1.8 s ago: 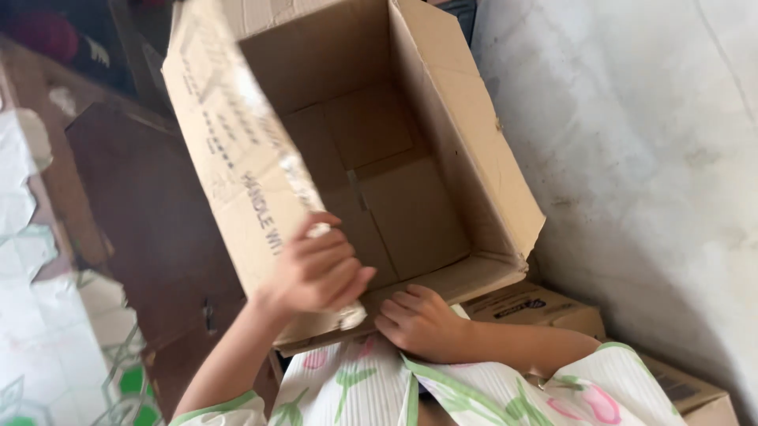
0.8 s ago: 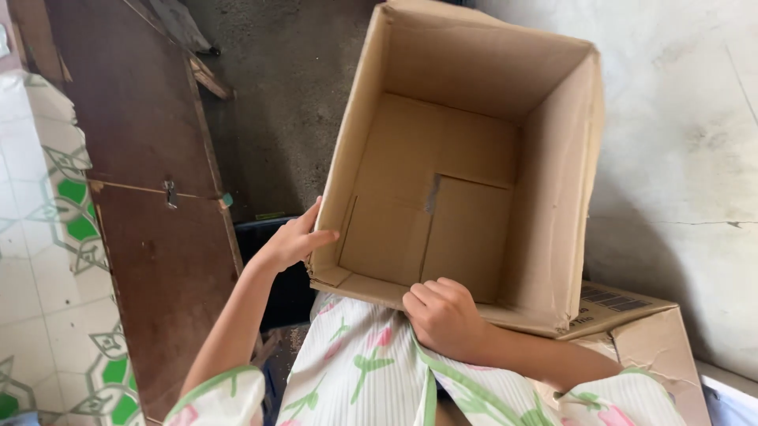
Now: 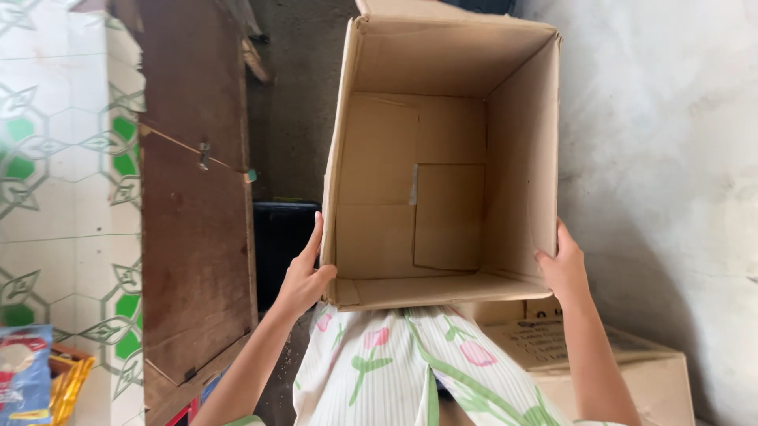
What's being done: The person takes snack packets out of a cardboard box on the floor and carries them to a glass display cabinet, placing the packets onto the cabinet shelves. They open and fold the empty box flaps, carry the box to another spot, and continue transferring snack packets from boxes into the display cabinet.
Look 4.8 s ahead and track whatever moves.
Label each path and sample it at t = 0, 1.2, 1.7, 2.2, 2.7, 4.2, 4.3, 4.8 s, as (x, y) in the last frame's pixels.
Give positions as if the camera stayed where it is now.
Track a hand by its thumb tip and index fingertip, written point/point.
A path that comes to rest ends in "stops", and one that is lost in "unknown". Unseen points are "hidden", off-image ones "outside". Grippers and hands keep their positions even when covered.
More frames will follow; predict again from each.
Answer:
large open cardboard box: (436, 172) (56, 28) (77, 25) (98, 64) stops
stack of blue, red and yellow sachets: (33, 379) (33, 379) (33, 379) (33, 379) (33, 379) (21, 419) outside (43, 382)
left hand: (329, 271)/(314, 213) (22, 174)/outside outside outside (15, 154)/(59, 147) (94, 387)/(88, 381) (81, 403)/(46, 415) (142, 356)/(71, 359)
right hand: (537, 252)/(552, 215) outside (185, 28)/outside (227, 32)/outside (346, 197)/(350, 190) (114, 362)/(104, 342) (107, 370)/(75, 343) (136, 355)/(87, 296)

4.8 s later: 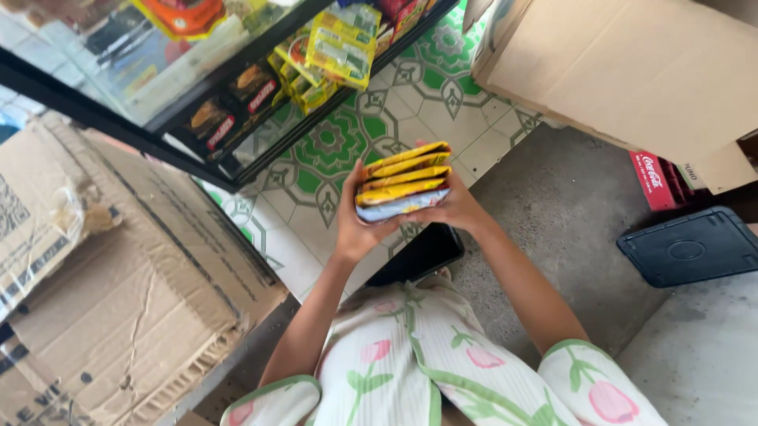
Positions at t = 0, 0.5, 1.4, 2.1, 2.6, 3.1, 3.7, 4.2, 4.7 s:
large open cardboard box: (628, 77) (628, 77) (615, 46) (626, 70) (622, 76) (621, 67) (636, 54) (659, 37) (659, 37)
stack of blue, red and yellow sachets: (403, 183) (457, 195) hidden outside outside outside outside outside hidden
left hand: (403, 219)/(360, 164) (408, 221)/(395, 196) (605, 42)/outside (613, 53)/(624, 41) (616, 42)/(620, 44) (616, 35)/(618, 40) (611, 36)/(616, 41) (614, 62)/(644, 25) (500, 138)/(513, 108)
right hand: (412, 218)/(419, 144) (441, 226)/(442, 200) unknown

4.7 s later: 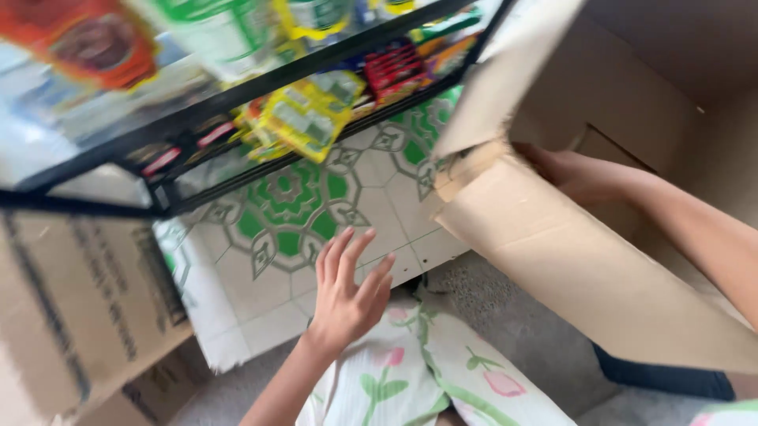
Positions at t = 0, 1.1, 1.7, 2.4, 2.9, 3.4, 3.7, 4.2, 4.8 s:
stack of blue, red and yellow sachets: hidden (556, 139) (560, 115) (556, 115) (530, 147) (578, 46) outside outside outside
left hand: (386, 277)/(395, 255) (487, 174)/(488, 159) (478, 166)/(522, 139) (484, 161)/(521, 144) (482, 168)/(509, 156) (546, 46)/(579, 35) outside outside (569, 35)/(577, 40)
right hand: (519, 200)/(509, 147) (551, 194)/(532, 171) (585, 215)/(578, 202) (541, 155)/(535, 145) (632, 208)/(617, 163) (756, 105)/outside outside (729, 120)/outside (735, 117)/outside

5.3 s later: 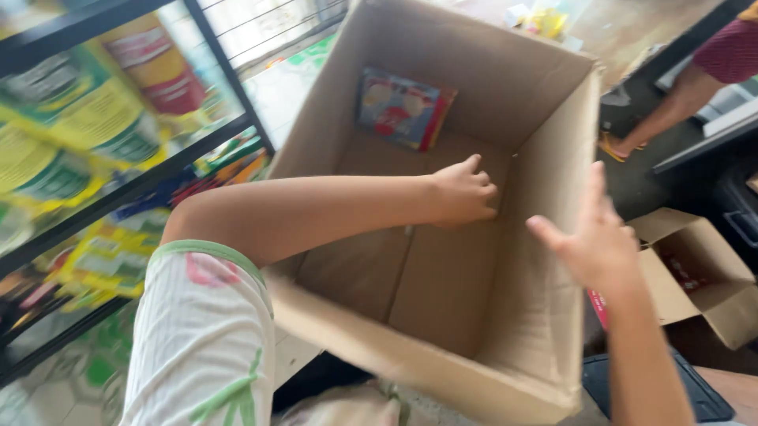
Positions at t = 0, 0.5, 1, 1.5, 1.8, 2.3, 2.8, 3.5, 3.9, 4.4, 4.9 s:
brown and cream Kopiko sachet bundle: hidden outside outside outside outside outside outside (402, 138) (402, 133) (385, 120) (385, 120)
left hand: (455, 225)/(489, 212) outside outside outside outside outside outside (238, 411)/(184, 407) (237, 404)/(193, 389) outside outside
right hand: (534, 224)/(606, 161) outside/(408, 379) (4, 354)/outside outside (21, 356)/outside outside outside/(372, 325) (419, 141)/(406, 92) (409, 165)/(389, 128) outside/(53, 383) outside

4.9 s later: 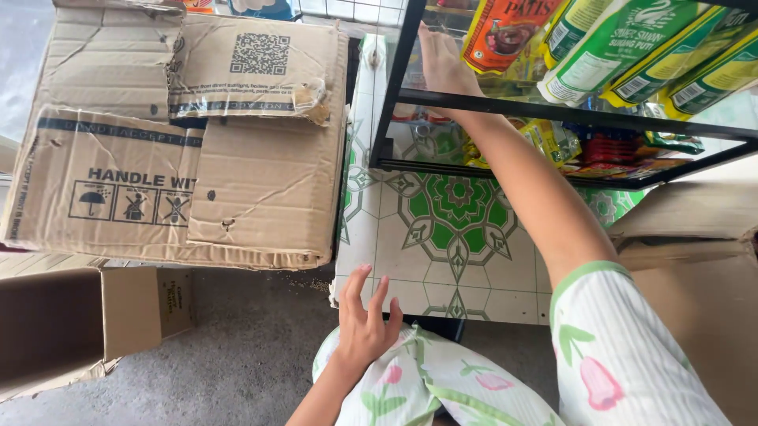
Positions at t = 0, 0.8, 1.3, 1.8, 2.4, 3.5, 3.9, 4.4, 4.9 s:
blue Nescafe sachet bundle: (432, 89) (441, 146) outside outside outside outside outside (747, 229) outside
left hand: (391, 298)/(384, 277) (409, 283)/(419, 265) (501, 293)/(503, 255) (540, 393)/(549, 400) (562, 406)/(575, 417) (571, 396)/(588, 396) (572, 396)/(592, 392) (572, 396)/(592, 392) (574, 385)/(597, 384)
right hand: (421, 78)/(426, 20) (454, 152)/(446, 147) outside outside outside outside outside (690, 263)/(691, 228) outside

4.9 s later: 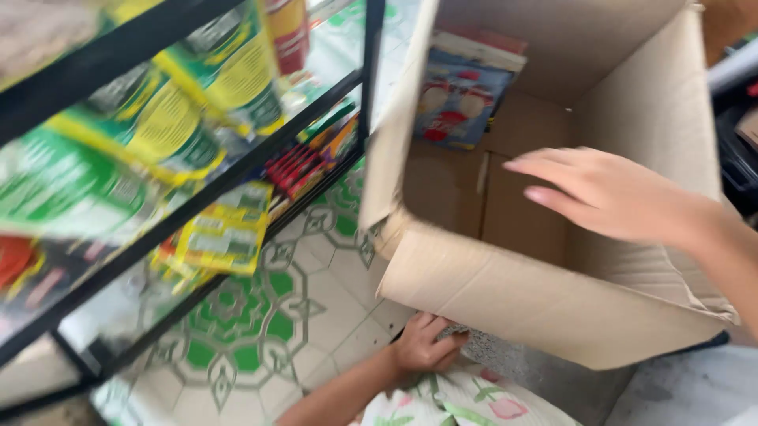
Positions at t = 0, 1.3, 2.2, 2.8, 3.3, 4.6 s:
blue Nescafe sachet bundle: (459, 101) (459, 101) (459, 101) (459, 101) (459, 101) (505, 87)
black Kopiko sachet bundle: (65, 266) (86, 259) (183, 419) (449, 328) (657, 273) (656, 23)
left hand: (454, 341)/(463, 328) (116, 222)/(87, 230) outside (393, 341)/(388, 269) (609, 267)/(589, 209) (475, 101)/(495, 52)
right hand: (533, 199)/(513, 169) (370, 376)/(350, 358) (417, 381)/(398, 361) (519, 415)/(464, 291) (637, 320)/(625, 251) (656, 37)/outside

